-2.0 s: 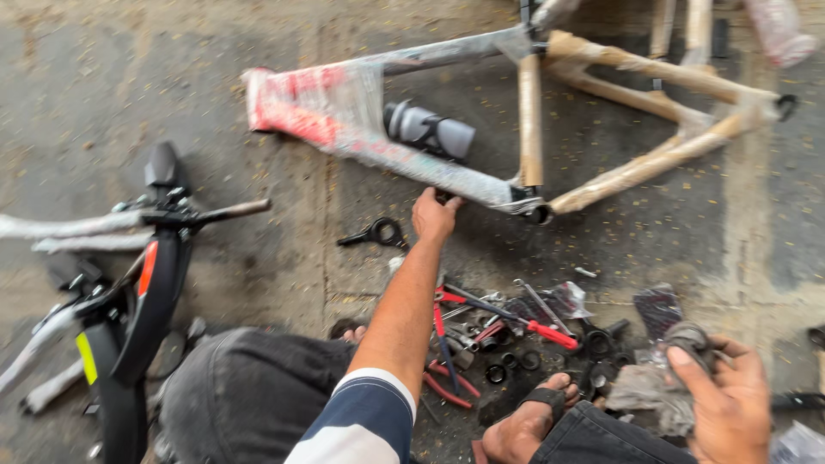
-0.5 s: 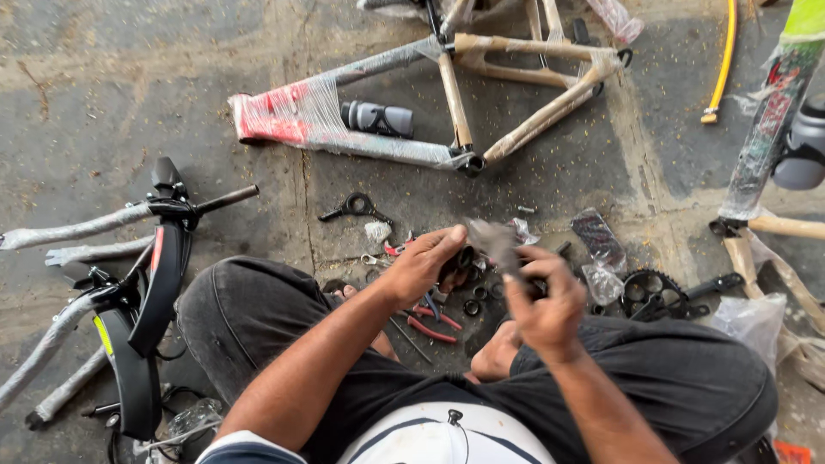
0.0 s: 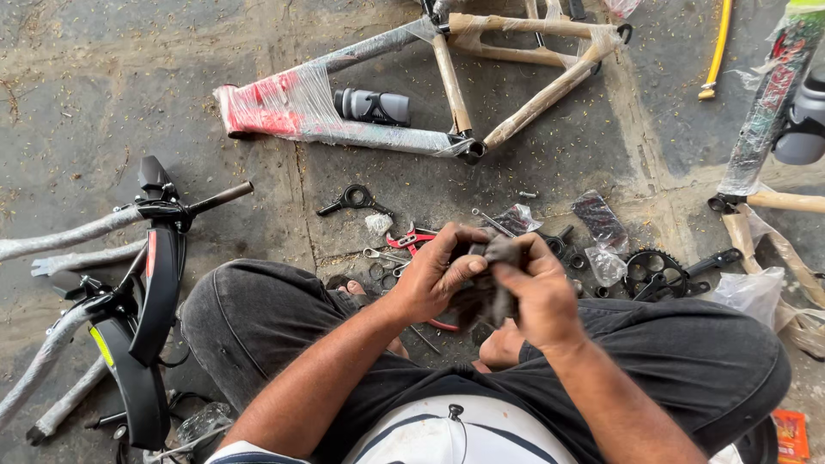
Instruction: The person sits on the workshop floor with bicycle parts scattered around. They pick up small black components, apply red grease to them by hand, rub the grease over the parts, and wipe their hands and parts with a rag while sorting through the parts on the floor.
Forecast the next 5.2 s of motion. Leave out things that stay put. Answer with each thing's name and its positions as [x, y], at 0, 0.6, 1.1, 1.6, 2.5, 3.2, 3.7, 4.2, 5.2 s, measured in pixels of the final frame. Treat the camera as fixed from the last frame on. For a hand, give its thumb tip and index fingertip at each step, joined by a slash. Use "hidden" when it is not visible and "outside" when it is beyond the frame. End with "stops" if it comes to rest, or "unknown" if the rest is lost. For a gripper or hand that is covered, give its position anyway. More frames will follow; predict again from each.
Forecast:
dirty grey rag: [490, 281] [489, 265] [464, 340] [513, 259] [531, 268] [516, 269] [508, 226] stops
black threaded bearing cup: [474, 250] [470, 253] [477, 264] [467, 248] [475, 249] [457, 250] [456, 254] hidden hidden
left hand: [478, 259]/[483, 240] [464, 230]/[483, 245] [482, 274]/[490, 252] [452, 224]/[483, 253] [466, 254]/[485, 241] [466, 263]/[475, 233] [450, 266]/[455, 232] [448, 269]/[444, 231] [423, 289]/[416, 265]
right hand: [501, 263]/[504, 255] [496, 276]/[495, 258] [505, 282]/[489, 264] [516, 278]/[505, 245] [533, 268]/[550, 250] [529, 246]/[534, 224] [450, 264]/[458, 241] [452, 303]/[454, 285] [579, 263]/[590, 249]

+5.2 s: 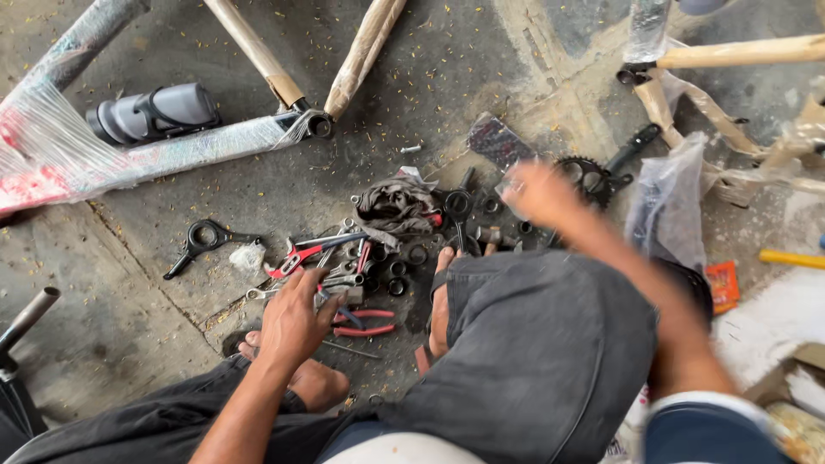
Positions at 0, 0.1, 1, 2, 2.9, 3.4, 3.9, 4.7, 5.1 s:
small cream jar of red grease: hidden hidden hidden outside outside hidden hidden [336, 258] [289, 240]
green jar lid: hidden hidden hidden outside outside hidden hidden [351, 252] [348, 270]
left hand: [341, 297]/[324, 271] [342, 302]/[325, 277] [349, 305]/[334, 277] [345, 229]/[339, 200] [362, 206]/[351, 178] [378, 222]/[372, 187] [418, 214]/[434, 170] [338, 278]/[320, 225] [250, 223]/[300, 206]
right hand: [498, 191]/[506, 169] [484, 214]/[480, 193] [451, 248]/[444, 228] [590, 352]/[601, 345] outside outside [756, 396]/[820, 391] [352, 256]/[341, 228] [359, 270]/[349, 234]

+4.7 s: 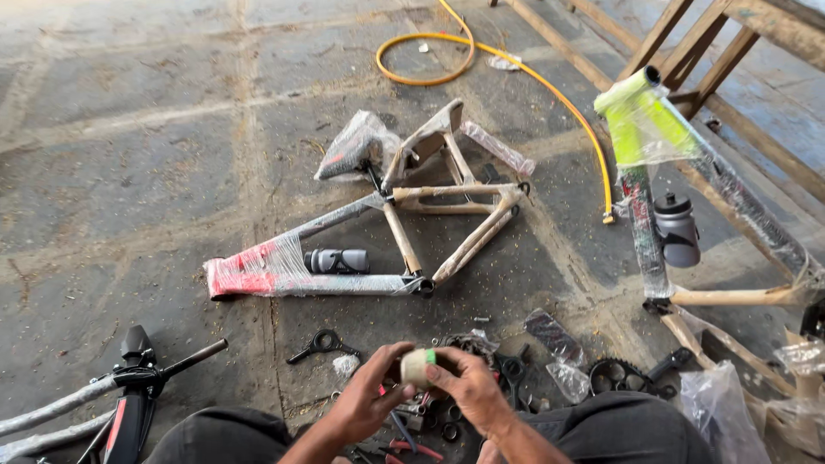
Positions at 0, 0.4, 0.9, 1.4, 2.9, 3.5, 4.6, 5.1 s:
black threaded bearing cup: hidden hidden hidden hidden hidden [472, 424] [428, 376] [432, 382]
small cream jar of red grease: [416, 367] [388, 347] [402, 352] [415, 365] [387, 353] stops
green jar lid: [431, 358] [430, 360] [400, 448] [392, 454] stops
left hand: [412, 386]/[409, 347] [367, 331]/[399, 332] [379, 329]/[411, 348] [400, 339]/[420, 356] [425, 386]/[425, 370] [469, 430]/[472, 414] [416, 376]/[432, 357] [419, 387]/[436, 363]
right hand: [427, 370]/[421, 357] [428, 386]/[432, 347] [409, 455]/[398, 414] [447, 375]/[420, 355] [502, 369]/[503, 336] [507, 350]/[502, 326] [459, 400]/[435, 383] [446, 432]/[447, 382]

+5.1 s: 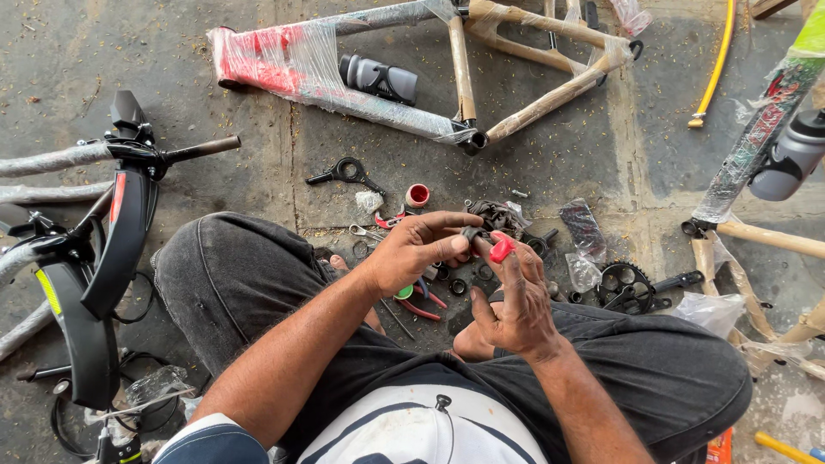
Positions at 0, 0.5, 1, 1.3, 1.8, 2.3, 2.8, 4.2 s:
left hand: [463, 241]/[480, 221] [465, 259]/[475, 221] [467, 262]/[480, 226] [465, 265]/[473, 241] [464, 266]/[463, 236] [462, 264]/[462, 249] [460, 262]/[462, 232] [456, 267]/[468, 244]
right hand: [473, 287]/[506, 246] [490, 303]/[538, 231] [483, 290]/[505, 254] [476, 292]/[522, 237] [463, 296]/[495, 247] [472, 293]/[524, 238] [463, 302]/[511, 253] [483, 303]/[500, 259]

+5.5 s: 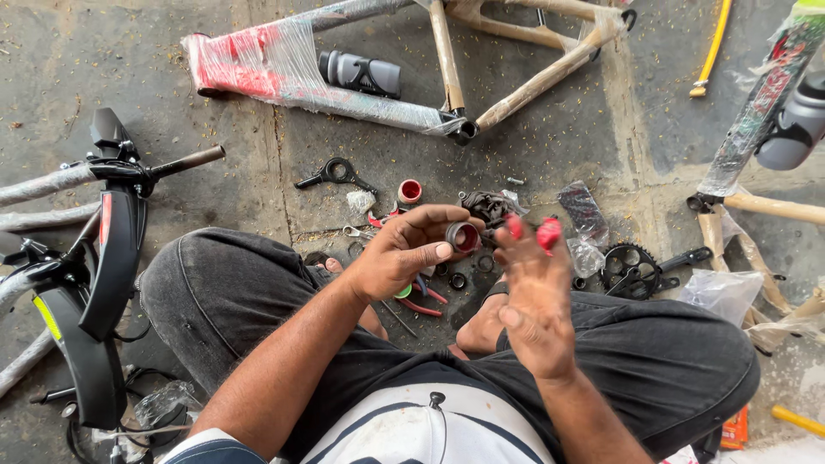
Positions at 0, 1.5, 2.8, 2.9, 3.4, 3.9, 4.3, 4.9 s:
left hand: [446, 248]/[466, 214] [458, 260]/[463, 225] [451, 264]/[451, 233] [450, 259]/[450, 227] [451, 261]/[457, 243] [454, 244]/[468, 213] [444, 215]/[473, 232] [454, 226]/[473, 241]
right hand: [505, 311]/[545, 224] [467, 295]/[511, 245] [444, 311]/[499, 250] [449, 304]/[498, 252] [460, 308]/[506, 232] [564, 305]/[541, 221] [467, 326]/[523, 233] [458, 308]/[484, 246]

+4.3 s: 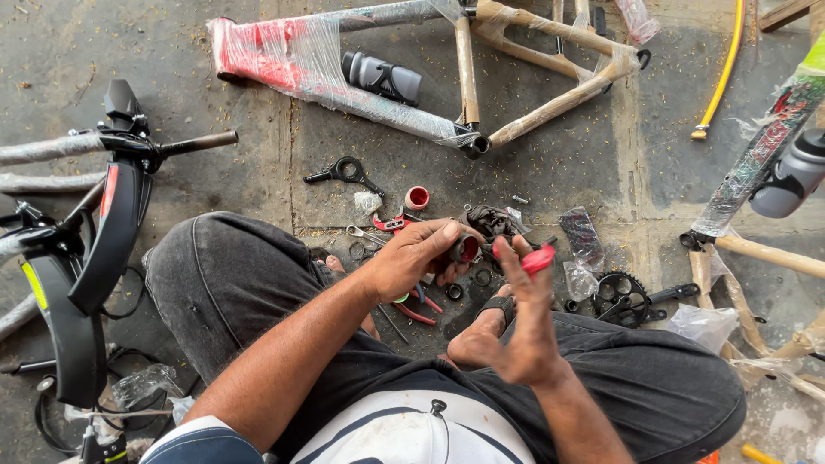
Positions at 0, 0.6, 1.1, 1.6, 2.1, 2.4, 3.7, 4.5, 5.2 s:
left hand: [453, 225]/[479, 245] [462, 237]/[477, 254] [463, 267]/[478, 241] [454, 254]/[479, 245] [451, 245]/[481, 244] [450, 240]/[476, 233] [458, 264]/[472, 241] [458, 252]/[474, 226] [453, 234]/[479, 250]
right hand: [465, 337]/[531, 251] [458, 318]/[491, 259] [530, 316]/[509, 246] [480, 344]/[553, 240] [491, 338]/[565, 241] [488, 347]/[561, 254] [460, 333]/[514, 247] [563, 345]/[551, 245] [463, 344]/[503, 266]

